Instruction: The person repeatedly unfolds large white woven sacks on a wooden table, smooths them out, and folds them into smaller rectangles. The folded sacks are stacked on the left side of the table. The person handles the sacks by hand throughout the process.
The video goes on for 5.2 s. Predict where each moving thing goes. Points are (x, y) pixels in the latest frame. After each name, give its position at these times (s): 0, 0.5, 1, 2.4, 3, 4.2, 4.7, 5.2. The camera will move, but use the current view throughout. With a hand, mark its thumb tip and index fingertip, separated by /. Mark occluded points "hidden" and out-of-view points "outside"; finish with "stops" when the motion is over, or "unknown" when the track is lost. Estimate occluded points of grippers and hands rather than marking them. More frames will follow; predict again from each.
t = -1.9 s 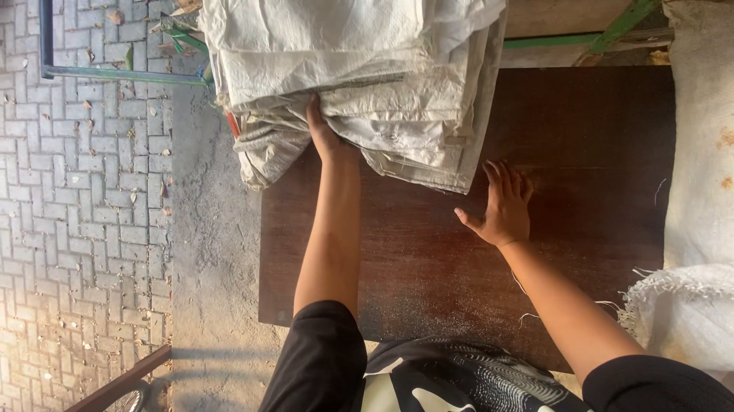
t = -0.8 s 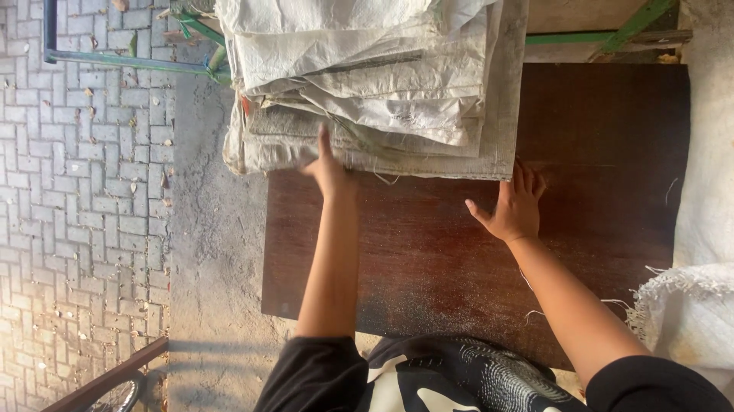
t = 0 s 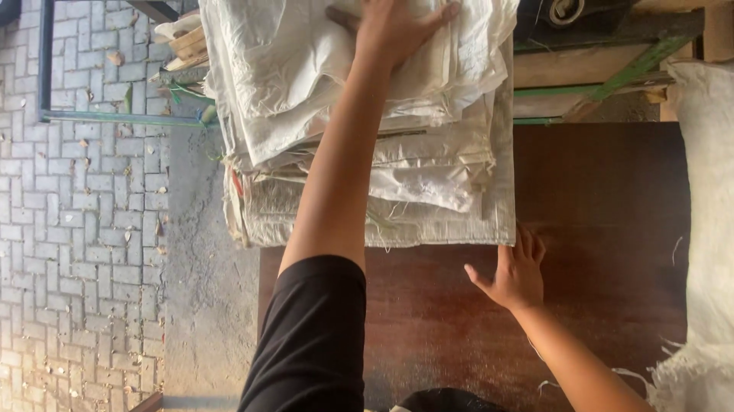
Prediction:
large rust-stained sack with frayed opening: (709, 240) (709, 240) (709, 240) (709, 240) (707, 264) (709, 268) outside outside
white Garam Beryodium sack with gear logo: hidden hidden hidden hidden hidden hidden (731, 356) outside
right hand: (467, 264)/(501, 219) (465, 238)/(496, 201) (468, 232)/(498, 194) (529, 375)/(526, 365) outside/(698, 407) (731, 320)/(709, 314) outside outside

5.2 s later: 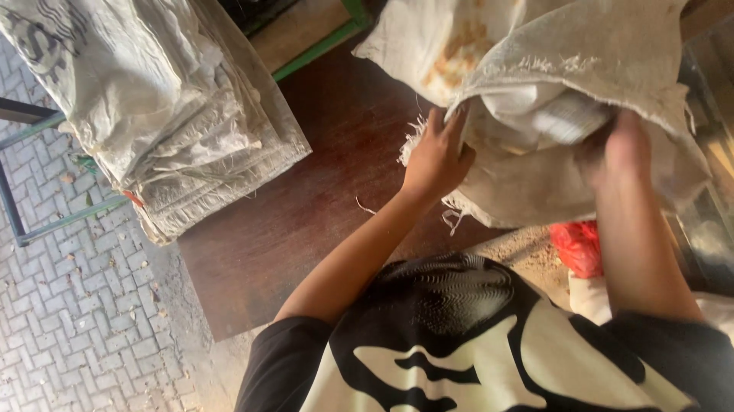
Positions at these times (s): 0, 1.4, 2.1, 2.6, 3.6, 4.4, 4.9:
large rust-stained sack with frayed opening: (550, 74) (398, 126) stops
white Garam Beryodium sack with gear logo: (562, 118) (336, 196) (362, 192) (384, 185) (338, 185) (321, 155) (346, 193)
left hand: (462, 142)/(473, 101) (301, 219)/(312, 206) (354, 201)/(353, 189) (326, 231)/(295, 206) (351, 207)/(354, 200) (188, 205)/(159, 181) (324, 212)/(313, 191)
right hand: (637, 100)/(608, 89) (368, 197)/(365, 154) (381, 203)/(381, 199) (449, 166)/(461, 162) (387, 216)/(382, 168) (440, 88)/(446, 86) (421, 154)/(437, 143)

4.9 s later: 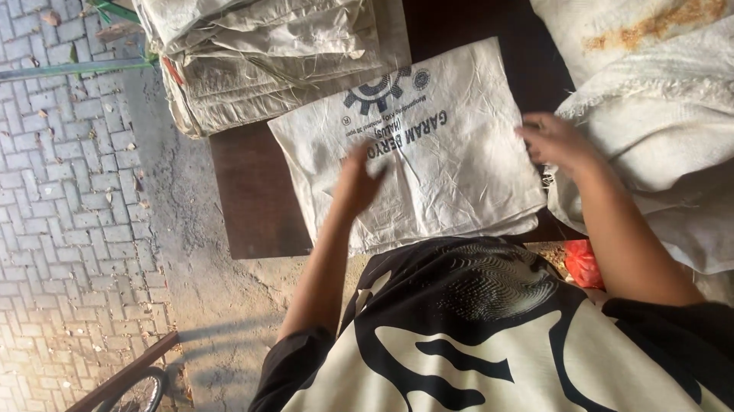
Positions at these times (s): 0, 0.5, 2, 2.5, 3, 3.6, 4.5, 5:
large rust-stained sack with frayed opening: (654, 103) (654, 103) (654, 103) (654, 103) (654, 103) (654, 103) (654, 103) outside
white Garam Beryodium sack with gear logo: (413, 149) (400, 151) (406, 99) (430, 98) (436, 98) (426, 131) (416, 131) (446, 127)
left hand: (386, 164)/(379, 137) (478, 238)/(467, 165) (148, 130)/(104, 104) (189, 116)/(129, 114) (301, 160)/(264, 147) (269, 183)/(245, 175) (407, 236)/(387, 173) (407, 231)/(393, 173)
right hand: (515, 129)/(527, 120) (490, 182)/(481, 171) (675, 61)/(683, 44) (645, 64)/(699, 33) (570, 157)/(607, 139) (587, 188)/(611, 175) (555, 181)/(569, 166) (683, 114)/(670, 130)

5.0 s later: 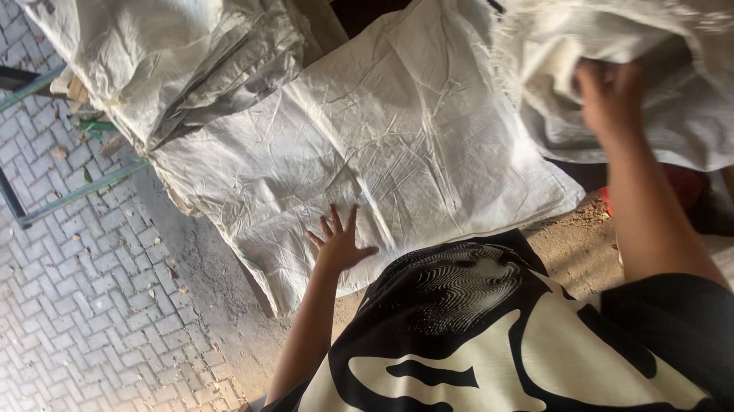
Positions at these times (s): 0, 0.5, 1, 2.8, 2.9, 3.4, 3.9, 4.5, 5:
large rust-stained sack with frayed opening: (625, 69) (626, 52) (627, 77) (554, 73) (554, 73) (554, 73) (587, 79) (568, 77) (568, 77)
white Garam Industri sack with blue print: hidden hidden hidden (640, 107) (550, 98) (365, 152) (361, 147) (359, 151) (367, 155)
left hand: (383, 253)/(356, 204) (591, 111)/(605, 65) (568, 24)/outside (538, 244)/(548, 137) (497, 197)/(507, 155) (309, 158)/(271, 157) (367, 199)/(334, 177) (363, 200)/(337, 178) (366, 207)/(345, 183)
right hand: (588, 69)/(585, 86) (583, 88)/(577, 86) (722, 7)/(726, 10) outside/(730, 33) (714, 40)/(690, 15) (434, 186)/(428, 127) (499, 98)/(537, 83) (551, 124)/(562, 126) (431, 165)/(441, 135)

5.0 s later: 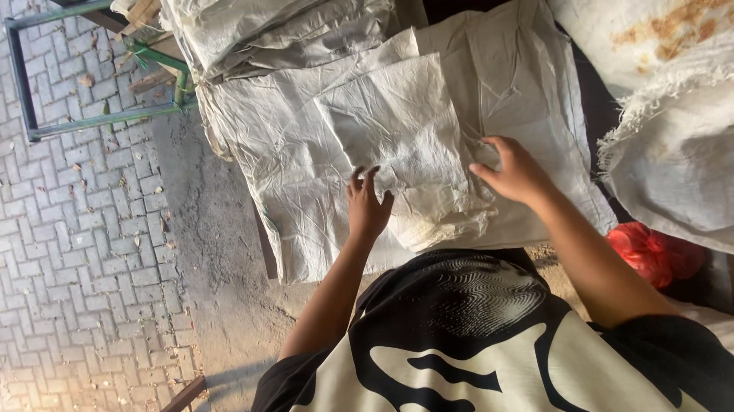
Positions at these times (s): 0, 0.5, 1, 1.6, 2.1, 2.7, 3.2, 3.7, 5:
white Garam Industri sack with blue print: (407, 143) (368, 130) (408, 118) (424, 142) (408, 137) (427, 138) (395, 130) (398, 140) (426, 156)
left hand: (391, 194)/(377, 166) (407, 183)/(395, 160) (333, 179)/(339, 179) (368, 204)/(362, 179) (421, 193)/(424, 181) (418, 199)/(416, 165) (369, 165)/(375, 157) (178, 141)/(136, 118) (285, 217)/(264, 217)
right hand: (471, 167)/(486, 140) (414, 191)/(404, 180) (513, 146)/(504, 154) (536, 163)/(541, 158) (439, 224)/(439, 171) (412, 229)/(411, 192) (459, 171)/(454, 173) unknown

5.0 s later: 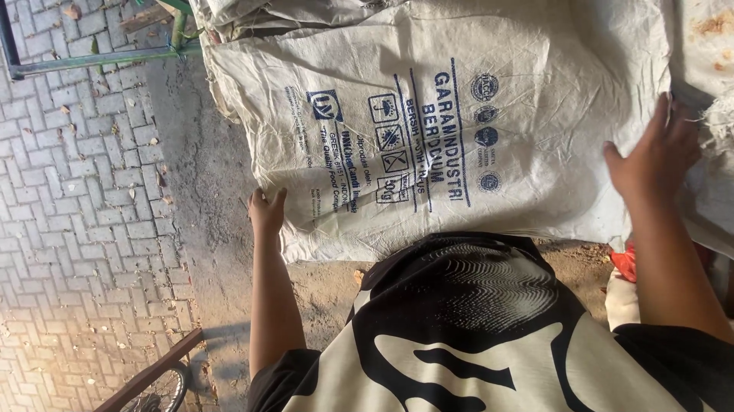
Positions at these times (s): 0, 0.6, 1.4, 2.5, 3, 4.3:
white Garam Beryodium sack with gear logo: (315, 250) (279, 272) (509, 116) (517, 107) (418, 74) outside
white Garam Industri sack with blue print: (442, 132) (424, 124) hidden hidden hidden hidden
left hand: (285, 188)/(262, 187) (273, 176)/(260, 148) (545, 207)/(546, 127) (398, 140)/(386, 110) (347, 133)/(327, 122) outside
right hand: (603, 144)/(662, 103) (441, 199)/(432, 157) (591, 62)/(597, 78) (581, 124)/(596, 113) (494, 118)/(526, 91) outside

